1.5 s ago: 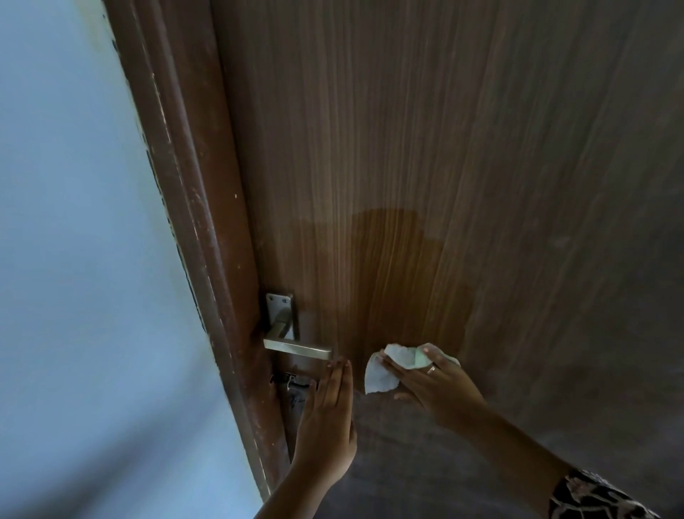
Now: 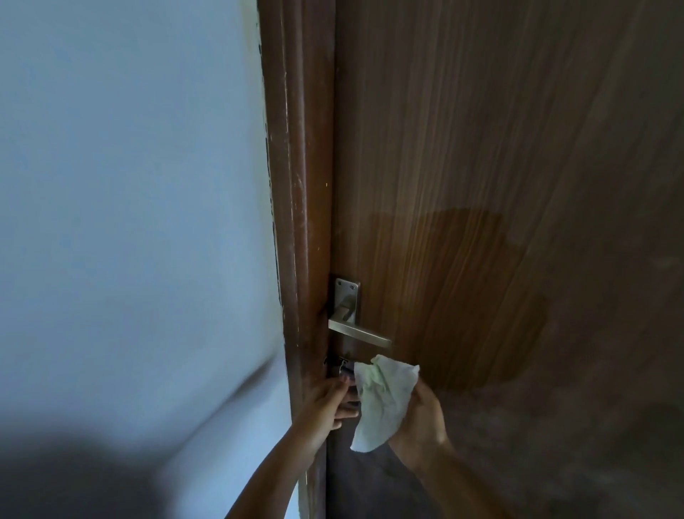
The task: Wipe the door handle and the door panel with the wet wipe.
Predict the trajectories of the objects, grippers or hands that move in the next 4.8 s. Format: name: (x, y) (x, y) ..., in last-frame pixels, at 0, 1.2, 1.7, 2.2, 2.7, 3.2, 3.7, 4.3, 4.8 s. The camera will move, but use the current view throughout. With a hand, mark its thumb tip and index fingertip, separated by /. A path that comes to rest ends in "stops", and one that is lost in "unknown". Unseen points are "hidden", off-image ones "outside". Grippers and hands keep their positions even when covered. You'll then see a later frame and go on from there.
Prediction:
white wet wipe: (382, 398) (339, 359) (344, 336) (364, 327) (369, 326) (351, 347) (335, 306) (352, 365) (361, 358)
left hand: (350, 376)/(362, 386) (342, 370)/(339, 363) (340, 328)/(337, 317) (354, 331)/(347, 324) (349, 324)/(338, 315) (334, 327)/(331, 320) (329, 334)/(334, 305) (347, 356)/(345, 341) (337, 394)/(341, 381)
right hand: (404, 373)/(373, 369) (344, 372)/(343, 361) (405, 383)/(402, 369) (425, 398)/(423, 388) (432, 409)/(430, 399) (426, 415)/(424, 406) (424, 422)/(421, 416) (373, 395)/(370, 385) (358, 362)/(355, 358)

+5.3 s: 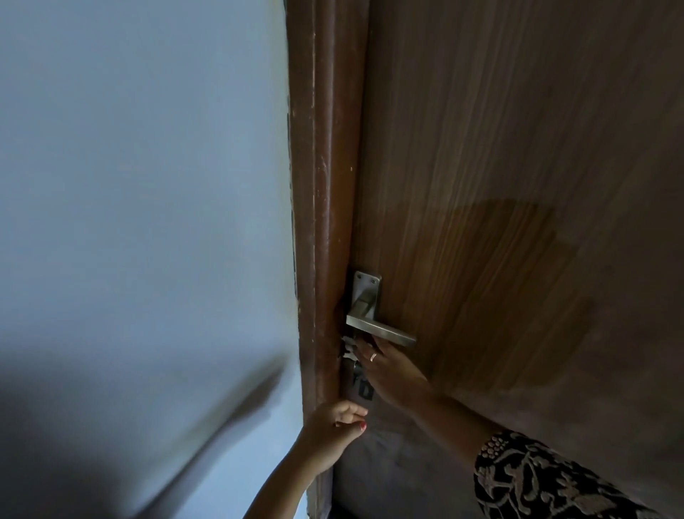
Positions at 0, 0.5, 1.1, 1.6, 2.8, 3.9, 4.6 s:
white wet wipe: (351, 352) (427, 384) (424, 386) (439, 369) (355, 239) (359, 273) (354, 308)
left hand: (363, 421)/(368, 412) (375, 429)/(379, 423) (390, 424)/(394, 421) (398, 403)/(401, 398) (340, 345)/(359, 343) (351, 353)/(363, 343) (346, 347)/(352, 338)
right hand: (373, 374)/(358, 350) (453, 414)/(442, 382) (457, 412)/(438, 384) (479, 389)/(457, 363) (358, 283)/(366, 253) (389, 292)/(367, 258) (364, 307)/(358, 296)

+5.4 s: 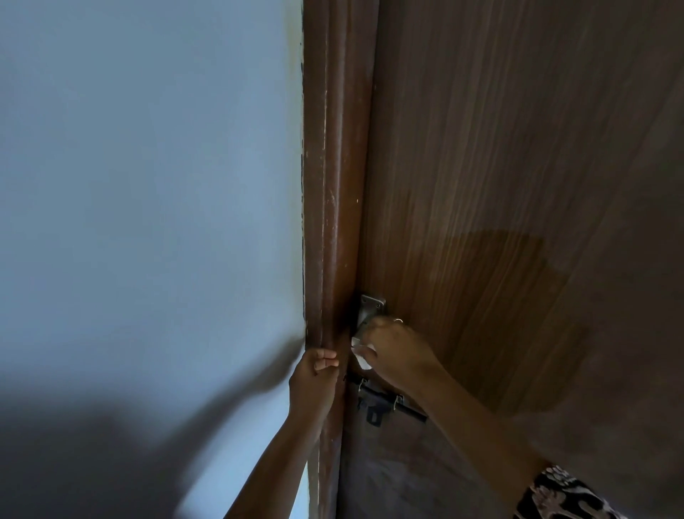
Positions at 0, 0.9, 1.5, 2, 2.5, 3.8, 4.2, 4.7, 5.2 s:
white wet wipe: (361, 354) (428, 339) (400, 336) (363, 364) (386, 384) (408, 217) (424, 216) (404, 218) (466, 227)
left hand: (333, 365)/(340, 356) (348, 375)/(354, 367) (359, 380)/(365, 372) (369, 392)/(377, 386) (349, 398)/(353, 391) (358, 346)/(354, 317) (381, 325)/(371, 297) (384, 326)/(373, 297) (371, 347)/(369, 315)
right hand: (354, 343)/(359, 338) (426, 341)/(424, 339) (430, 381)/(412, 347) (373, 407)/(361, 364) (407, 439)/(395, 391) (408, 256)/(416, 208) (416, 258)/(433, 209) (403, 262)/(413, 210) (461, 265)/(479, 214)

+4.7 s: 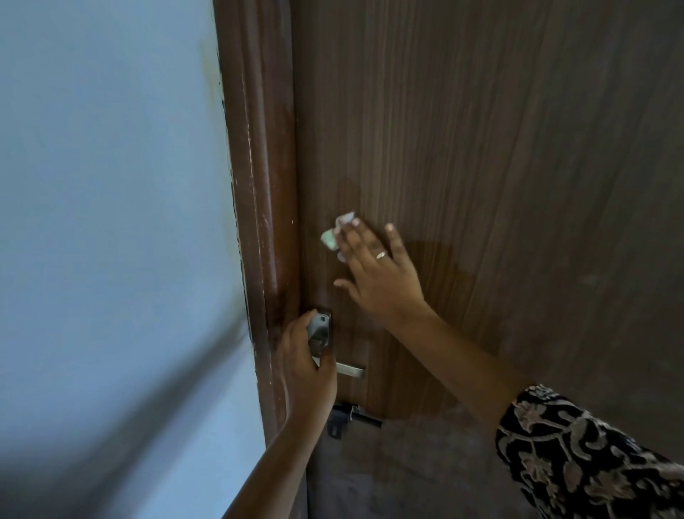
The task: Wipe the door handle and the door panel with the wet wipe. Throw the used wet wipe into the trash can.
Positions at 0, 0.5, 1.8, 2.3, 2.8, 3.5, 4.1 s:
white wet wipe: (338, 234) (391, 238) (513, 477) outside outside hidden hidden
left hand: (328, 338)/(315, 312) (316, 360)/(312, 330) (527, 498)/(476, 461) outside outside unknown
right hand: (341, 276)/(345, 227) (391, 274)/(400, 226) (523, 476)/(488, 462) outside outside unknown

